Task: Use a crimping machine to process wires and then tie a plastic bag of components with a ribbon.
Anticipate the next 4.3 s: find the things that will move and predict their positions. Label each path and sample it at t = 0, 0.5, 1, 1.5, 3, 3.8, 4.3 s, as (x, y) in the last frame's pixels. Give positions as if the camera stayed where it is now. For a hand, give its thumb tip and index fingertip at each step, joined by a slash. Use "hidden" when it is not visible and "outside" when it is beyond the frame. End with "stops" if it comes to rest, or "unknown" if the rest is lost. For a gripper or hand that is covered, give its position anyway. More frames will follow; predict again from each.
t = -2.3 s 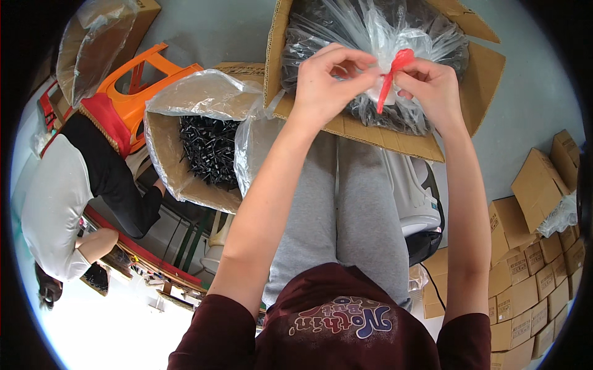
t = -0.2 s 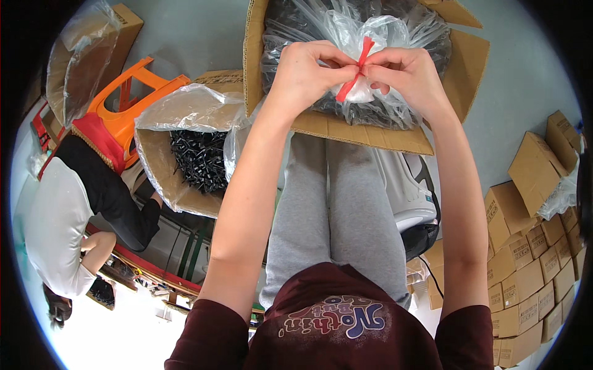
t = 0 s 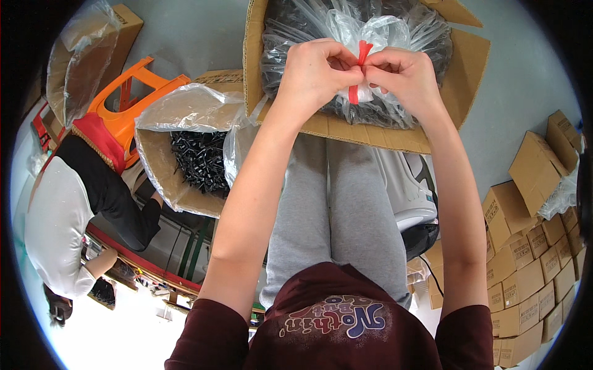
red plastic ribbon: (360, 66) (363, 66) (359, 67) (366, 65) (367, 59) (373, 56) (377, 58)
left hand: (357, 73)/(351, 64) (360, 73)/(360, 68) (355, 70)/(359, 63) (362, 72)/(359, 61) (358, 65)/(352, 61) (366, 60)/(364, 53) (372, 70)/(365, 60)
right hand: (366, 71)/(364, 68) (371, 73)/(371, 66) (367, 71)/(367, 62) (371, 71)/(369, 66) (374, 65)/(371, 63) (379, 65)/(380, 56) (381, 67)/(378, 64)

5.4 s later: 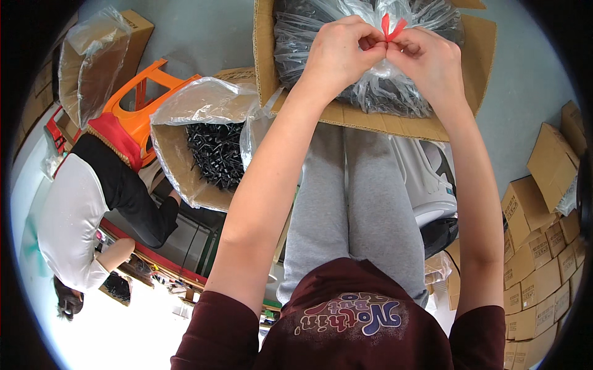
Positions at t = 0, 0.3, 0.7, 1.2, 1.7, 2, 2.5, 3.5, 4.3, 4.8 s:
red plastic ribbon: (388, 36) (389, 36) (392, 40) (381, 36) (383, 34) (373, 32) (369, 44) (378, 43) (367, 54) (391, 75)
clear plastic bag of dark components: (369, 44) (369, 44) (365, 45) (365, 42) (364, 41) (364, 40) (365, 38) (365, 32) (358, 29) (358, 30)
left hand: (383, 49)/(380, 42) (383, 47)/(382, 39) (385, 46)/(383, 37) (371, 34)/(368, 30) (386, 49)/(378, 37) (375, 45)/(370, 37) (344, 39)/(352, 37) (373, 47)/(373, 48) (361, 53)/(363, 52) (376, 71)/(381, 53)
right hand: (391, 48)/(395, 38) (389, 46)/(394, 36) (394, 48)/(397, 38) (393, 52)/(392, 46) (394, 45)/(390, 41) (388, 47)/(382, 42) (392, 51)/(390, 49) (386, 56)/(391, 51) (377, 66)/(380, 64) (385, 83)/(391, 74)

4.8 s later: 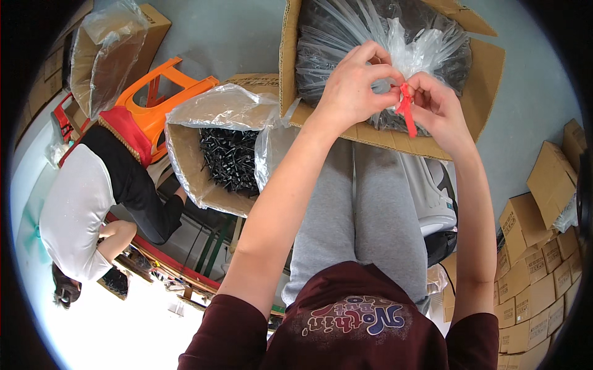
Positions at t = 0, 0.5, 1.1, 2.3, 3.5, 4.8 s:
red plastic ribbon: (406, 100) (424, 99) (439, 75) (410, 85) (357, 55) (403, 87)
left hand: (392, 94)/(399, 78) (399, 89)/(403, 82) (372, 61)/(372, 71) (384, 91)/(383, 80) (369, 60)/(374, 65) (384, 87)/(381, 74)
right hand: (400, 107)/(407, 99) (414, 100)/(415, 95) (438, 75)/(440, 73) (440, 98)/(446, 85) (398, 73)/(396, 67) (400, 88)/(400, 82)

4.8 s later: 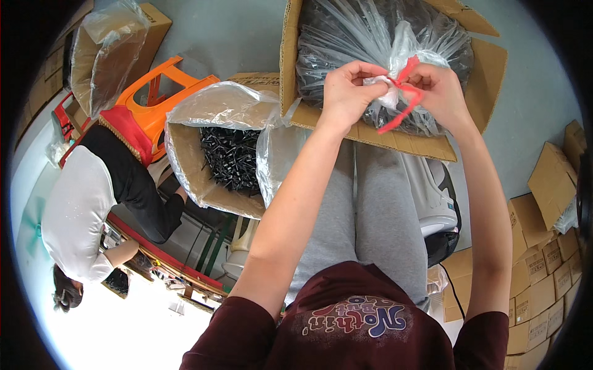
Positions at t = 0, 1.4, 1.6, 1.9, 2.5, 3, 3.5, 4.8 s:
red plastic ribbon: (404, 87) (394, 86) (393, 85) (393, 87) (403, 98) (403, 97) (379, 120) (405, 203)
left hand: (385, 87)/(382, 74) (380, 87)/(377, 78) (381, 87)/(376, 78) (380, 89)/(377, 82) (372, 81)/(370, 76) (380, 85)/(377, 78) (377, 98)/(376, 96) (337, 79)/(336, 59)
right hand: (401, 88)/(401, 82) (401, 93)/(400, 81) (400, 96)/(401, 83) (397, 100)/(398, 100) (418, 124)/(423, 132) (404, 105)/(408, 95) (362, 113)/(367, 111) (427, 188)/(429, 195)

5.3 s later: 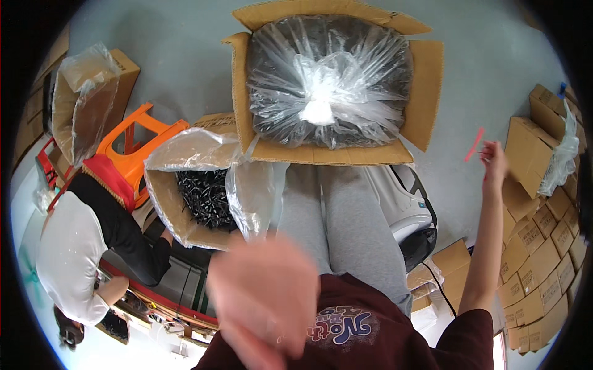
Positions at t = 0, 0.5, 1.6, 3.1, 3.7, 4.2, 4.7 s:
red plastic ribbon: (475, 145) (446, 175) (465, 174) (504, 66) stops
right hand: (495, 140)/(483, 141) (443, 163)/(443, 166) (447, 167)/(444, 168) (355, 112)/(344, 89) (340, 121)/(348, 84) (322, 99)/(336, 117) (318, 109)/(337, 122)

